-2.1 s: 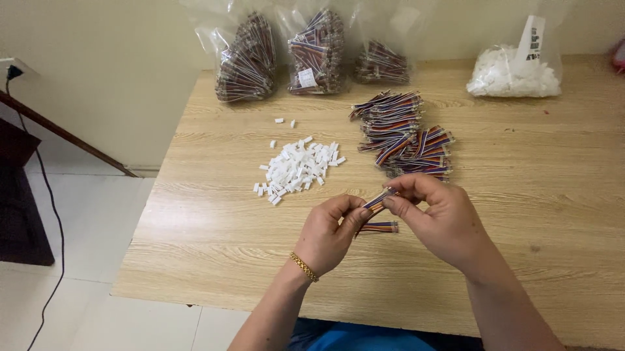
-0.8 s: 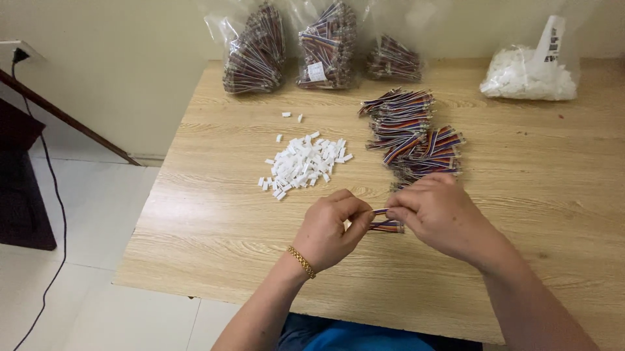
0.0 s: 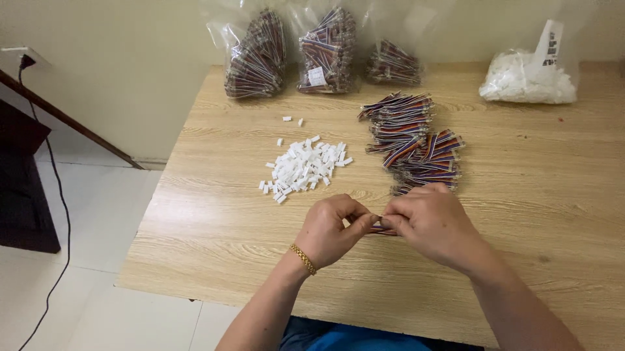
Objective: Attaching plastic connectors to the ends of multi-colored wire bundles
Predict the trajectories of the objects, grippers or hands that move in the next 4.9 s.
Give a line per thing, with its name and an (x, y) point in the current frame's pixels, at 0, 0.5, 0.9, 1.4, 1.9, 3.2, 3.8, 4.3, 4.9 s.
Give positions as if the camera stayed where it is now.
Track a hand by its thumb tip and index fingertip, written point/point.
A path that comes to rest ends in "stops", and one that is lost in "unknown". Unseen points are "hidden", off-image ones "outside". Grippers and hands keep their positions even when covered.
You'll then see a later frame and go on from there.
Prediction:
multi-colored wire bundle: (381, 220) (378, 207) (378, 206) (379, 215) stops
small white plastic connector: hidden hidden hidden hidden hidden hidden (348, 202) (362, 214) (364, 216)
left hand: (371, 217)/(369, 219) (375, 210)/(372, 209) (374, 207)/(373, 208) (371, 210)/(373, 210) (352, 212)/(352, 206) (328, 197)/(328, 197) (348, 205)/(347, 195) (356, 213)/(363, 203) (359, 213)/(366, 204)
right hand: (386, 217)/(391, 224) (386, 211)/(383, 220) (383, 210)/(383, 221) (383, 216)/(390, 228) (378, 223)/(379, 230) (379, 221)/(378, 227) (383, 219)/(380, 229) stops

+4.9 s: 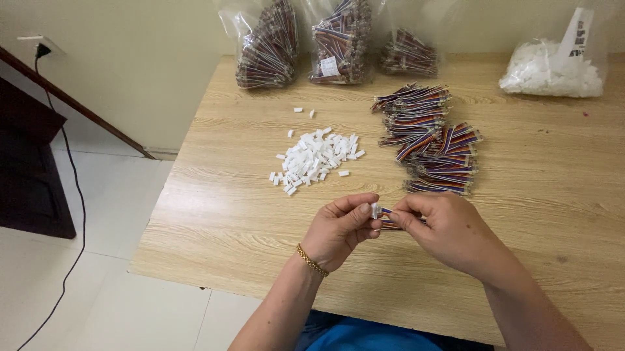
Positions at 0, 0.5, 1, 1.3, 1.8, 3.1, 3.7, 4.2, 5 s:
left hand: (369, 207)/(376, 198) (371, 208)/(376, 199) (371, 209)/(375, 200) (368, 209)/(374, 200) (371, 209)/(376, 198) (378, 209)/(380, 199) (378, 211)/(382, 201) (379, 212)/(382, 201) (383, 215)/(386, 208)
right hand: (396, 214)/(395, 224) (399, 214)/(401, 223) (397, 213)/(398, 222) (396, 212)/(397, 222) (399, 211)/(397, 220) (401, 211)/(399, 214) stops

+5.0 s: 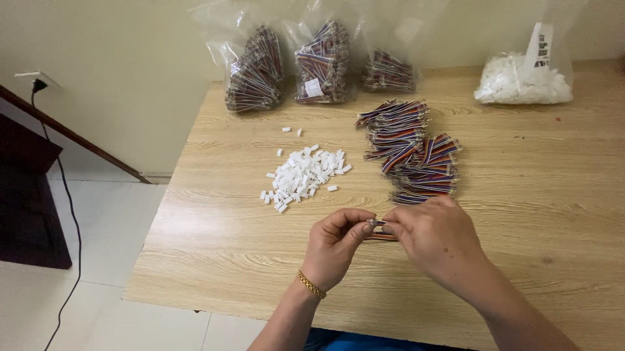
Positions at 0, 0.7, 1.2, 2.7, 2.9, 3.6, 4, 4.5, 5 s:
multi-colored wire bundle: (382, 223) (383, 225) (382, 225) (383, 231) (379, 233) (380, 238) (387, 242) (379, 223) (389, 234)
small white plastic connector: (372, 222) (373, 223) (373, 223) (374, 229) (369, 229) (370, 238) (379, 241) (371, 222) hidden
left hand: (370, 226)/(372, 219) (372, 228)/(374, 220) (372, 228)/(374, 219) (376, 231)/(376, 222) (372, 232)/(373, 225) (372, 242)/(373, 237) (378, 246)/(382, 237) (368, 226)/(371, 223) (382, 238)/(383, 233)
right hand: (386, 227)/(389, 222) (387, 226)/(392, 232) (386, 227)/(393, 232) (387, 232)/(395, 236) (386, 240)/(393, 239) (384, 240)/(388, 243) (392, 247)/(396, 247) (382, 226)/(391, 230) (394, 236)/(406, 239)

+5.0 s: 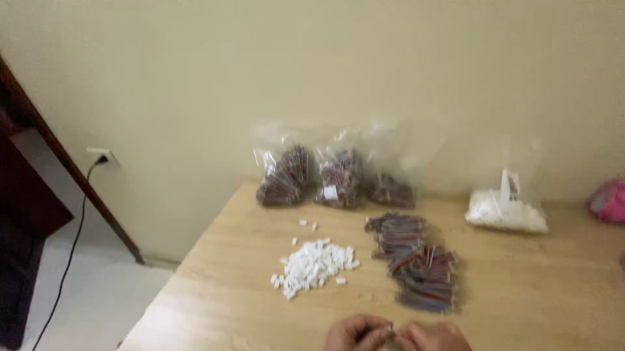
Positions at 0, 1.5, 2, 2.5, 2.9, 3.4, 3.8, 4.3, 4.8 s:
right hand: (399, 339)/(411, 345) (393, 335)/(401, 340) (391, 337)/(399, 340) (392, 336)/(402, 341) (390, 339)/(401, 344) (392, 339)/(402, 345) (391, 338)/(402, 345) (390, 340)/(397, 347) (391, 341)/(404, 350)

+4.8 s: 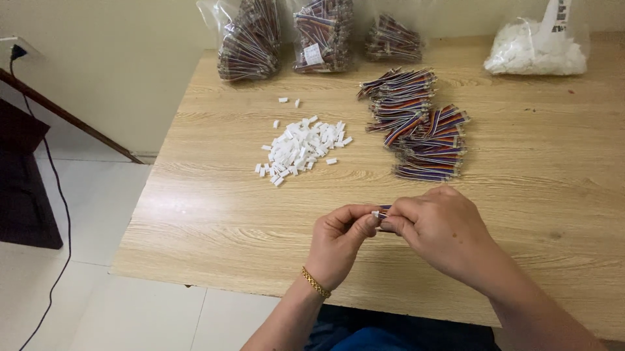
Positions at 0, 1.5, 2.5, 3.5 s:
small white plastic connector: (376, 214) (373, 212) (365, 202) (370, 204)
right hand: (387, 219)/(401, 225) (382, 215)/(393, 226) (392, 212)/(404, 229) (379, 217)/(387, 219)

